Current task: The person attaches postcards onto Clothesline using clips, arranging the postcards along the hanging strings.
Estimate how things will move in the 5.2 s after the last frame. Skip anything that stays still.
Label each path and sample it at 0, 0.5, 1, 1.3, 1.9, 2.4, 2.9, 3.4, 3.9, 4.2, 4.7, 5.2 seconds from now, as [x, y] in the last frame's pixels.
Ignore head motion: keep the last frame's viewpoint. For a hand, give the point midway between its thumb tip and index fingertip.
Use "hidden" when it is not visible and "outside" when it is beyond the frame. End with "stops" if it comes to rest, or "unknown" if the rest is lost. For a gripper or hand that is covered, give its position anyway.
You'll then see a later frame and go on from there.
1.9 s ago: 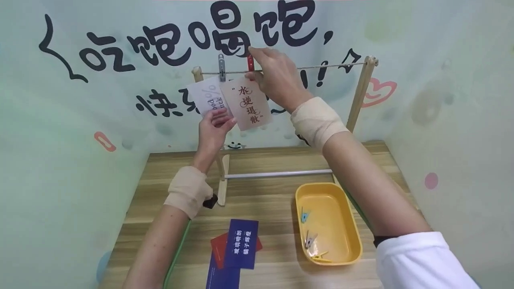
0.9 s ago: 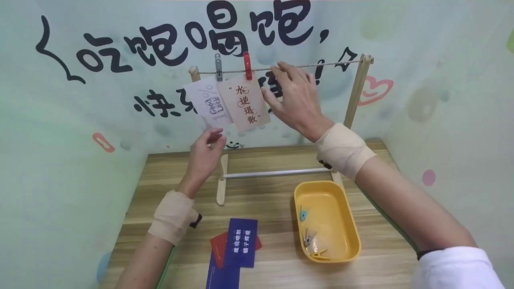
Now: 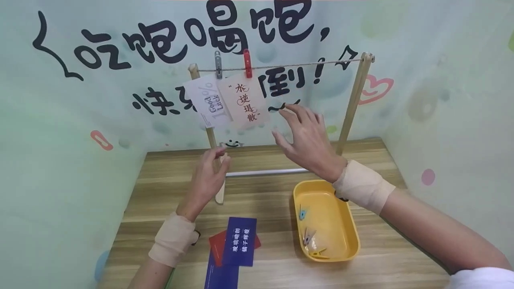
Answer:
left hand: [227, 147] [234, 161] [243, 180] [251, 187] [249, 205] [246, 217] [239, 225] [238, 226] [237, 227] [237, 228] [238, 225] [233, 221]
right hand: [275, 116] [280, 130] [285, 147] [284, 159] [290, 177] [296, 189] [302, 197] [305, 197] [301, 199] [302, 202] [303, 206] [305, 210]

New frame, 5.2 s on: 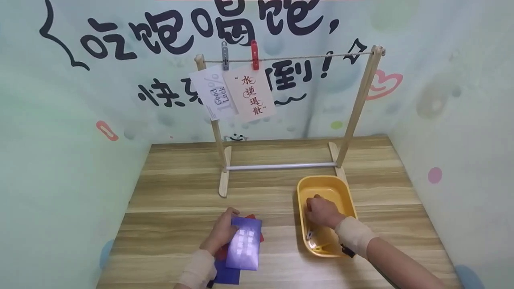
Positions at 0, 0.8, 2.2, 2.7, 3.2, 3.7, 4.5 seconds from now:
dark blue postcard with two lines of large white characters: [244, 243] [247, 239] [255, 200] [256, 183] [258, 172] [259, 155] [265, 128]
light blue clothespin: hidden hidden [311, 176] [309, 161] [310, 150] [308, 126] [303, 104]
left hand: [236, 215] [239, 214] [243, 180] [243, 162] [246, 152] [246, 135] [253, 106]
right hand: [308, 205] [309, 198] [307, 170] [305, 152] [308, 140] [307, 118] [303, 96]

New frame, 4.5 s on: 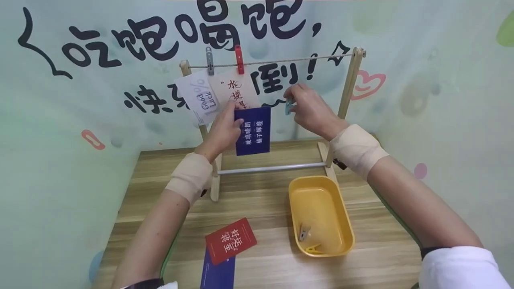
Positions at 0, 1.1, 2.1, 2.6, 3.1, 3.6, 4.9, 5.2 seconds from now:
dark blue postcard with two lines of large white characters: [253, 131] [250, 99] [255, 96] [257, 100] [262, 97] stops
light blue clothespin: [289, 106] [278, 72] [268, 61] [267, 66] [267, 60] stops
left hand: [241, 109] [235, 80] [239, 76] [240, 82] [240, 82] [235, 94] [241, 157] [237, 165]
right hand: [289, 98] [278, 57] [268, 45] [268, 51] [271, 47] [284, 58] [296, 141] [294, 158]

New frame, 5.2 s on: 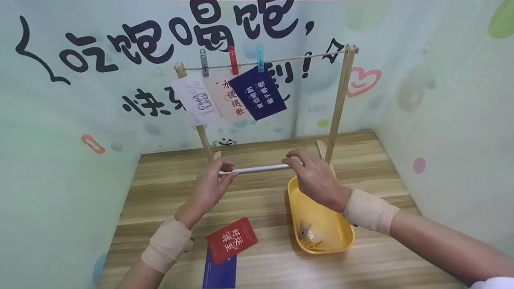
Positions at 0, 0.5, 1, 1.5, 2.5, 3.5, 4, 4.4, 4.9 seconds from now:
left hand: [235, 165] [241, 186] [247, 203] [247, 213] [235, 228] [231, 230] [229, 230] [228, 229] [222, 226]
right hand: [290, 156] [289, 176] [293, 195] [300, 206] [303, 228] [301, 227] [301, 223] [297, 221] [300, 216]

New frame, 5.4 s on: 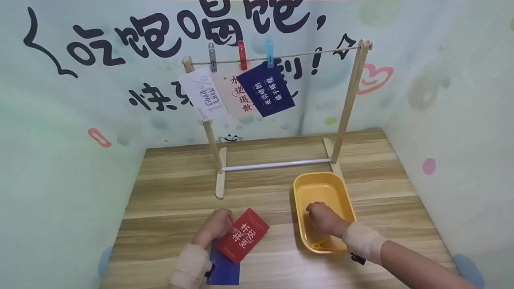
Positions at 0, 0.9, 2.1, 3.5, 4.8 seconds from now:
red postcard with white characters: [243, 235] [258, 212] [274, 160] [286, 105] [286, 88]
gray clothespin: [311, 217] [311, 197] [313, 140] [310, 76] [305, 48]
left hand: [234, 222] [249, 205] [262, 151] [273, 99] [274, 84]
right hand: [308, 210] [308, 191] [310, 131] [307, 64] [303, 34]

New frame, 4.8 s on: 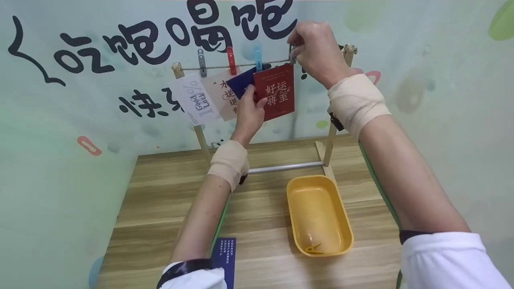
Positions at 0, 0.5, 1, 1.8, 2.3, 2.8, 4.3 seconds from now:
gray clothespin: [292, 54] [291, 58] [289, 65] [289, 56] stops
left hand: [264, 89] [263, 91] [263, 93] [257, 101] [245, 112] [245, 136] [241, 196]
right hand: [290, 41] [292, 42] [288, 49] [287, 44] [299, 60] [300, 91] [298, 175]

